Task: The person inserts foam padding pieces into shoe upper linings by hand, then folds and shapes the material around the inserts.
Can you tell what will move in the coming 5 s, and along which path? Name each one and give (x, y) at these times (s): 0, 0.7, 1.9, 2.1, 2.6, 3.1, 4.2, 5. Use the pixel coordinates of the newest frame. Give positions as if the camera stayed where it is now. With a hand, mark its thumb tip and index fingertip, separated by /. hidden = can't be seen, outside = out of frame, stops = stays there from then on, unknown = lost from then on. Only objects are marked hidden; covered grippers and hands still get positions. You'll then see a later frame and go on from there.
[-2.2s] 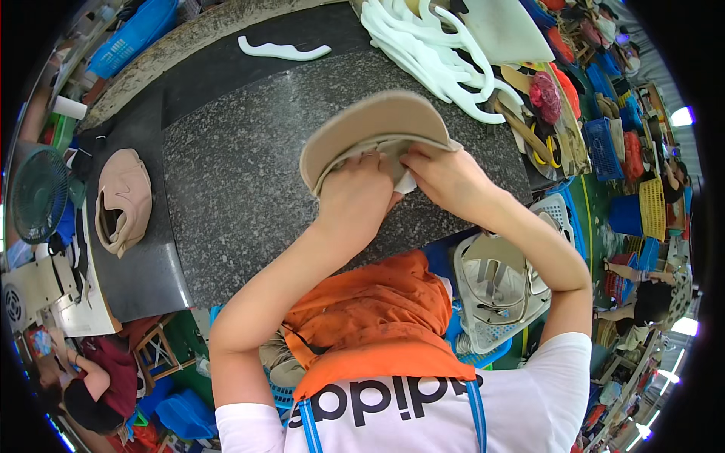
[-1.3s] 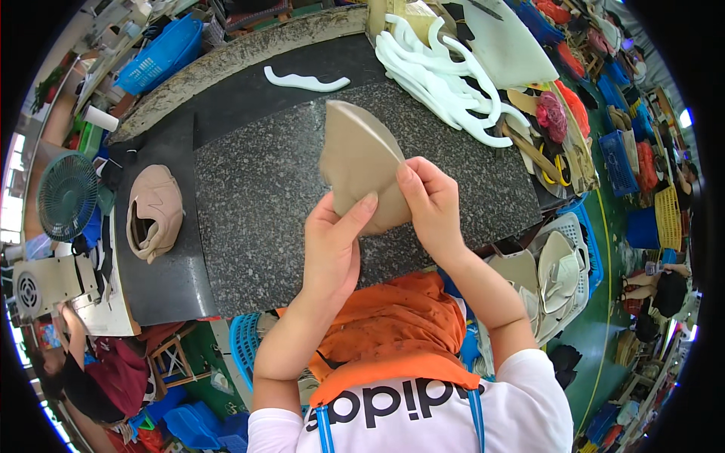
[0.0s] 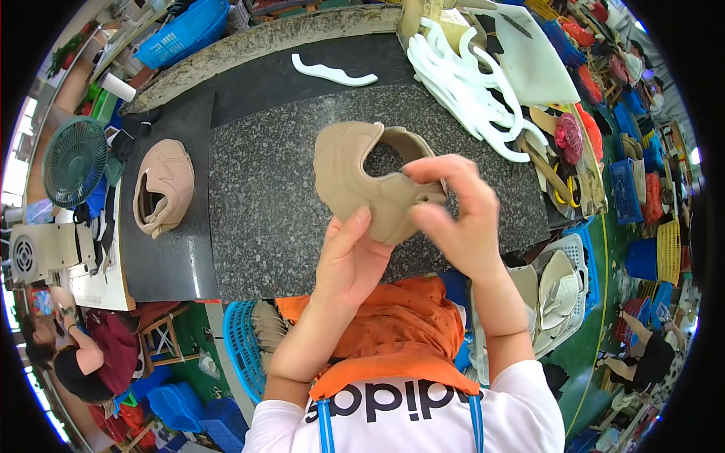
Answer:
beige shoe upper: (368, 187) (358, 183) (400, 170) (375, 177) (189, 204) (163, 172) (161, 182) (161, 182)
beige shoe upper: (557, 290) (557, 290) (557, 290) (557, 290) (557, 290) (551, 283) (372, 242) (362, 256)
white curved foam padding strip: (333, 75) (333, 75) (333, 75) (333, 75) (333, 75) (333, 75) (331, 76) (329, 216)
left hand: (356, 204)/(370, 174) (354, 207)/(366, 174) (354, 255)/(349, 234) (371, 238)/(355, 225) (169, 276)/(152, 257) (151, 200)/(140, 189) (311, 194)/(305, 159) (331, 198)/(342, 189)
right hand: (416, 199)/(425, 167) (371, 169)/(384, 165) (425, 168)/(401, 147) (397, 175)/(378, 164) (368, 169)/(367, 179) (590, 273)/(592, 276) (343, 84)/(346, 71) (356, 204)/(365, 189)

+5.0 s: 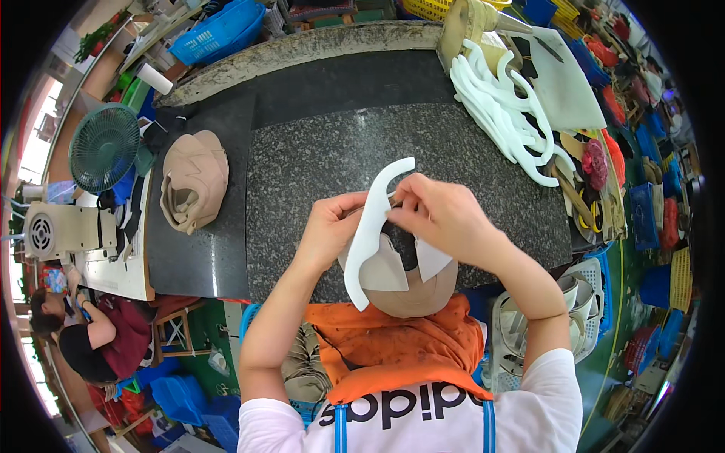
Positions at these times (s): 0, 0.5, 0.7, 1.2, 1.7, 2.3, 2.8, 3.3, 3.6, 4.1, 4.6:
beige shoe upper: (406, 266) (407, 257) (410, 259) (416, 255) (420, 255) (422, 216) (439, 212) (446, 205) (450, 206) (465, 223) (397, 242)
white curved foam padding strip: (369, 226) (389, 193) (383, 230) (389, 212) (395, 205) (380, 197) (391, 212) (393, 211) (395, 213) (395, 219) (381, 179)
left hand: (370, 209)/(381, 201) (372, 209)/(382, 200) (374, 209)/(387, 194) (374, 217)/(386, 199) (395, 214)/(400, 198) (376, 199)/(394, 162) (389, 191)/(397, 177) (383, 185)/(405, 162) (386, 184)/(406, 165) (405, 197)/(403, 186) (361, 186)/(349, 148)
right hand: (397, 217)/(405, 203) (440, 188)/(422, 155) (411, 227)/(401, 218) (414, 211)/(423, 204) (420, 202)/(427, 205) (425, 184)/(425, 167) (422, 181)/(424, 171) (424, 186)/(423, 170) (424, 187)/(425, 176) (428, 177)/(430, 166) (407, 188)/(395, 153)

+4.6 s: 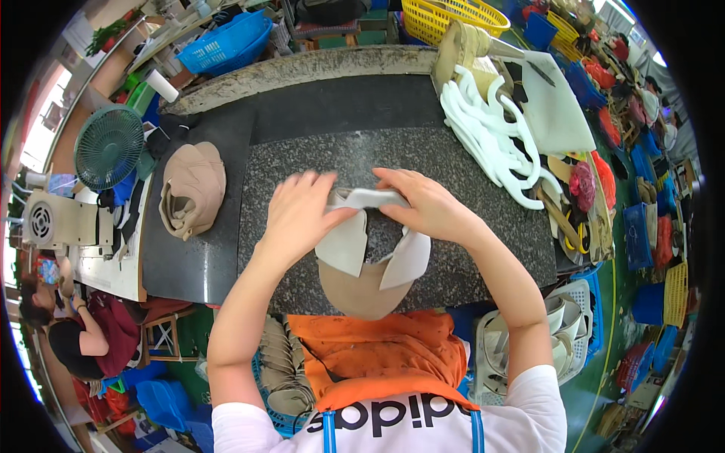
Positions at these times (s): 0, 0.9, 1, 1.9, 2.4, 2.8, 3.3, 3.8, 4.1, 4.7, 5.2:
beige shoe upper: (369, 258) (351, 241) (353, 240) (349, 239) (354, 193) (338, 176) (357, 190) (338, 193) (315, 205) (304, 186) (318, 211)
white curved foam padding strip: (365, 198) (346, 194) (345, 193) (328, 182) hidden hidden hidden hidden hidden hidden hidden
left hand: (346, 204)/(335, 167) (330, 209)/(332, 195) (329, 208)/(331, 192) (321, 189)/(319, 174) (398, 257)/(384, 223) (377, 213)/(390, 193) (366, 214)/(378, 197) (337, 231)/(321, 182) (312, 239)/(320, 186) (288, 219)/(273, 179) (310, 248)/(314, 193)
right hand: (389, 207)/(379, 173) (373, 195)/(365, 179) (372, 189)/(366, 177) (348, 188)/(346, 180) (386, 176)/(388, 131) (380, 216)/(367, 181) (413, 101)/(411, 122) (353, 151)/(350, 150) (317, 154)/(325, 150) (371, 141)/(357, 146) (291, 154)/(308, 143)

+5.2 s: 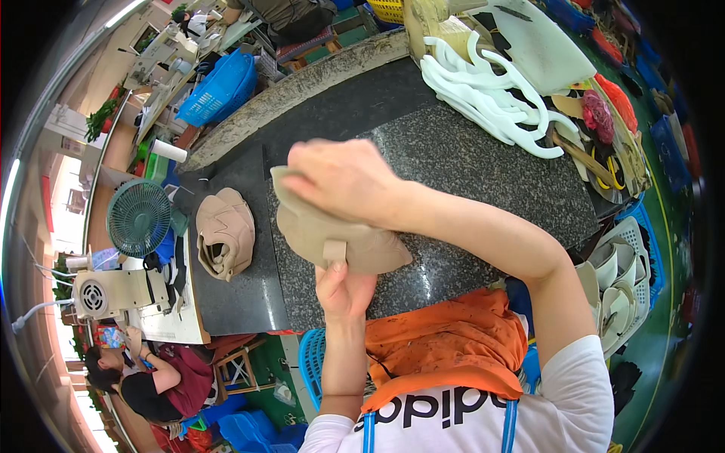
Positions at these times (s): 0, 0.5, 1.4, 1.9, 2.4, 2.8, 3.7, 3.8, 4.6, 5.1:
beige shoe upper: (334, 226) (325, 231) (351, 225) (352, 232) (350, 241) (361, 233) (334, 246) (336, 242) (341, 224) (340, 227)
left hand: (334, 262)/(330, 210) (305, 280)/(322, 218) (335, 251)/(350, 212) (339, 267)/(354, 222) (328, 265)/(341, 226) (323, 259)/(336, 224) (313, 273)/(313, 229) (311, 265)/(313, 225) (339, 253)/(324, 216) (345, 253)/(320, 221)
right hand: (294, 183)/(306, 168) (365, 245)/(348, 222) (394, 255)/(375, 218) (371, 210)/(361, 194) (373, 220)/(362, 207) (393, 235)/(366, 180) (384, 271)/(382, 253) (383, 270)/(389, 260) (379, 250)/(396, 243) (374, 251)/(395, 243)

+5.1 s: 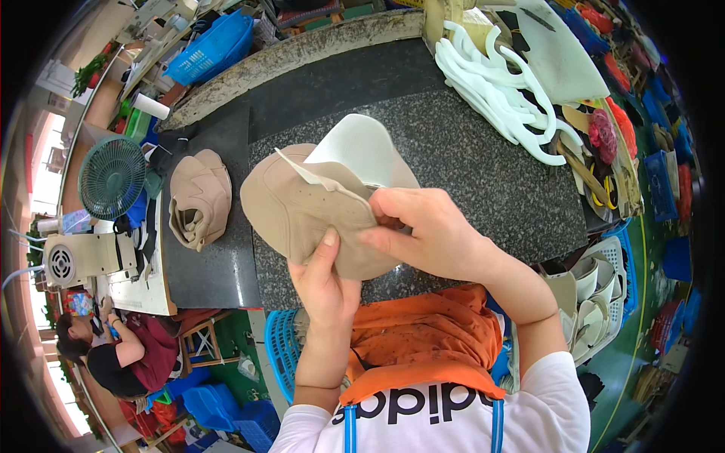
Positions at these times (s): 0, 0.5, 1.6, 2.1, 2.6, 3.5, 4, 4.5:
beige shoe upper: (328, 204) (345, 201) (366, 200) (370, 213) (370, 216) (408, 201) (415, 189) (414, 199)
left hand: (331, 233)/(306, 194) (352, 234)/(333, 191) (345, 227)/(344, 203) (357, 282)/(366, 251) (357, 251)/(344, 196) (359, 222)/(358, 197) (374, 207)/(371, 182) (370, 223)/(363, 203)
right hand: (365, 234)/(389, 228) (378, 228)/(393, 220) (376, 222)/(342, 198) (425, 233)/(409, 232) (391, 185)/(364, 194) (426, 230)/(394, 205) (429, 233)/(431, 187) (439, 208)/(432, 174)

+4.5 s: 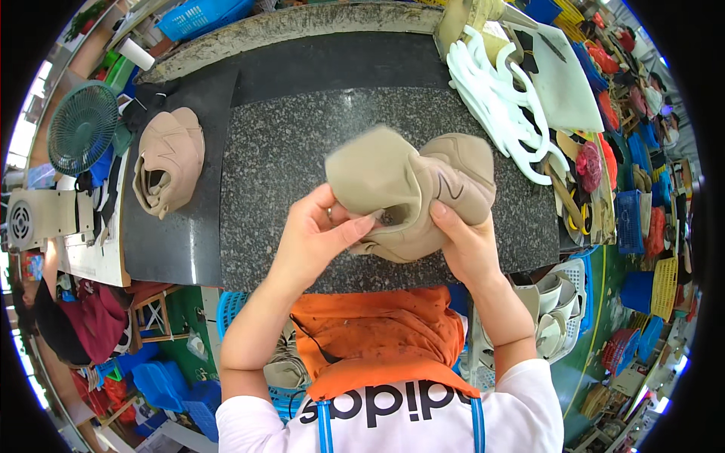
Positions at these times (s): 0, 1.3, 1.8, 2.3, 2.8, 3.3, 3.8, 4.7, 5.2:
beige shoe upper: (410, 193) (432, 215) (423, 202) (419, 188) (370, 169) (364, 188) (434, 167) (439, 144) (398, 200)
left hand: (361, 210)/(354, 188) (399, 264)/(401, 256) (401, 258)/(391, 269) (391, 256)/(397, 238) (397, 243)/(429, 219) (349, 262)/(376, 203) (435, 243)/(431, 218) (416, 235)/(417, 228) (395, 222)/(401, 198)
right hand: (436, 205)/(431, 170) (437, 248)/(424, 189) (435, 209)/(414, 165) (417, 236)/(411, 194) (390, 200)/(381, 171) (410, 271)/(403, 258) (459, 242)/(454, 215) (445, 250)/(455, 234) (440, 221)/(420, 221)

